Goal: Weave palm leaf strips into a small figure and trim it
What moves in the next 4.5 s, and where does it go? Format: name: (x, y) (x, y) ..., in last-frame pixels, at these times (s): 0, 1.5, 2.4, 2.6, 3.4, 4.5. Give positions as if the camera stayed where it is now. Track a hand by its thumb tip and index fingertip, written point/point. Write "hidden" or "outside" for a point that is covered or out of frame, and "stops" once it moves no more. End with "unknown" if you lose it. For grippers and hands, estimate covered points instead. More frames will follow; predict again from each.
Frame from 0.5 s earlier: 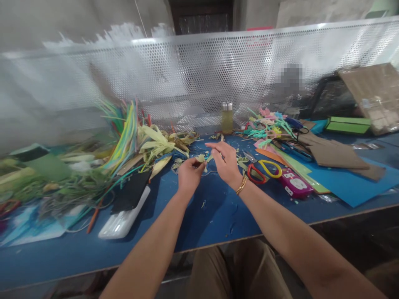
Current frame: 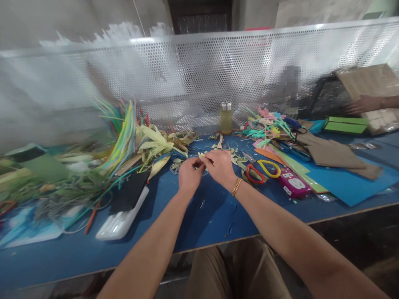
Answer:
left hand: (205, 164)/(205, 166) (203, 160)/(200, 159) (199, 160)/(198, 160) (200, 159)/(197, 154) (202, 160)/(204, 157) (206, 164)/(204, 166)
right hand: (202, 158)/(205, 165) (205, 160)/(206, 156) (202, 160)/(204, 166) (203, 156)/(203, 162) (205, 152)/(209, 159) (198, 164)/(202, 162)

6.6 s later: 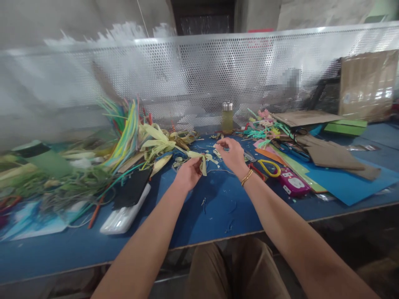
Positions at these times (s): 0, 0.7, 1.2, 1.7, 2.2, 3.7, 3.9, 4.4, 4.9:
left hand: (201, 158)/(203, 156) (206, 160)/(201, 156) (202, 159)/(198, 156) (200, 157)/(195, 157) (203, 157)/(199, 156) (201, 158)/(197, 159) (202, 159)/(197, 159) (205, 161)/(200, 160) (205, 162)/(203, 161)
right hand: (217, 146)/(218, 146) (203, 163)/(205, 163) (206, 158)/(204, 167) (205, 158)/(205, 161) (206, 156)/(206, 158) (206, 161)/(201, 159) (204, 163)/(200, 164) (204, 158)/(206, 159) (204, 160)/(210, 160)

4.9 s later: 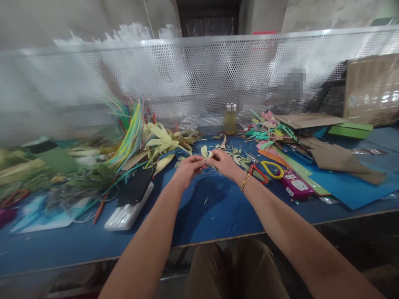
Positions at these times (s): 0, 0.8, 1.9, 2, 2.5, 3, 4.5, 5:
pale green woven leaf figure: (206, 156) (202, 157) (201, 155) (202, 156) (207, 155) (207, 155) (204, 164) (205, 158)
left hand: (208, 162)/(205, 161) (201, 159)/(197, 156) (202, 159)/(197, 156) (203, 159)/(198, 156) (209, 161)/(206, 156) (208, 159)/(205, 157) (208, 164)/(203, 162) (207, 162)/(204, 162)
right hand: (207, 159)/(213, 160) (207, 168)/(205, 160) (205, 161)/(204, 163) (206, 162)/(204, 163) (210, 155)/(210, 157) (209, 156)/(210, 159) (204, 162)/(202, 162) (207, 160)/(206, 160)

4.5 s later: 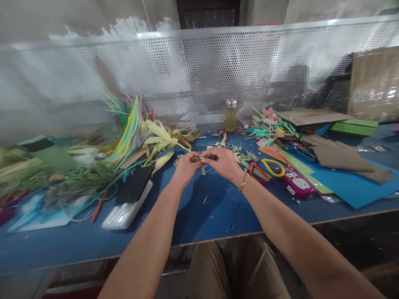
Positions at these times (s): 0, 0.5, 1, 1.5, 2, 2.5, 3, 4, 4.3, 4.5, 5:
pale green woven leaf figure: (203, 162) (204, 156) (204, 157) (206, 158) (206, 159) (207, 161) (206, 161) (205, 156) stops
left hand: (208, 162)/(202, 160) (207, 160)/(203, 160) (205, 158)/(204, 161) (206, 158)/(205, 161) (207, 162)/(205, 162) (209, 163)/(206, 162) (207, 162)/(205, 162) (202, 157)/(202, 157) (199, 156)/(199, 156) (197, 154)/(195, 155) (196, 153)/(194, 154)
right hand: (203, 160)/(201, 160) (207, 158)/(206, 158) (207, 158)/(205, 159) (209, 160)/(207, 158) (209, 163)/(209, 162) (207, 162)/(209, 160) (209, 162)/(210, 162) (208, 153)/(210, 157) (205, 157)/(207, 156) (209, 157)/(207, 155) (210, 157)/(207, 156)

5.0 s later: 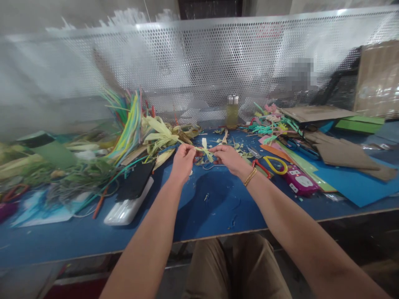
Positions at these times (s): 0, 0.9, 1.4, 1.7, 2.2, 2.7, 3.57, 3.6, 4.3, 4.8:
pale green woven leaf figure: (206, 150) (207, 156) (208, 152) (204, 153) (206, 160) (205, 164) (210, 164) (210, 165) (208, 151) (203, 153)
left hand: (197, 150)/(196, 151) (205, 153)/(201, 154) (207, 150)/(212, 155) (208, 154)/(208, 158) (210, 157)/(210, 163) (214, 161)/(212, 169) (214, 162)/(209, 165) (214, 162)/(209, 166) (210, 156)/(208, 150) (202, 155)/(204, 150)
right hand: (212, 154)/(209, 153) (206, 156)/(211, 155) (209, 156)/(208, 149) (209, 153)/(210, 152) (211, 152)/(212, 154) (206, 156)/(205, 153) (209, 151)/(210, 153) (209, 151)/(210, 153) (211, 157)/(212, 160) (205, 158)/(209, 164)

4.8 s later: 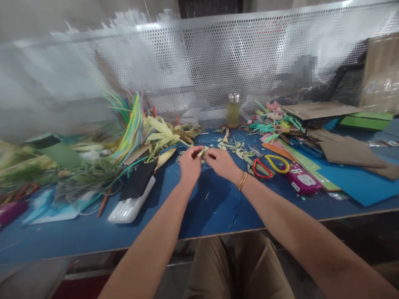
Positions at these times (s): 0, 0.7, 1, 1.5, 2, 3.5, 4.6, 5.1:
left hand: (203, 154)/(205, 149) (206, 152)/(207, 148) (208, 154)/(205, 152) (214, 158)/(206, 152) (211, 157)/(208, 159) (211, 157)/(209, 158) (205, 150)/(207, 150) (211, 157)/(210, 150)
right hand: (206, 157)/(210, 163) (210, 151)/(210, 151) (210, 153)/(211, 154) (210, 145)/(210, 153) (209, 147)/(214, 155) (207, 154)/(207, 153) (212, 151)/(212, 152) (212, 157)/(212, 159)

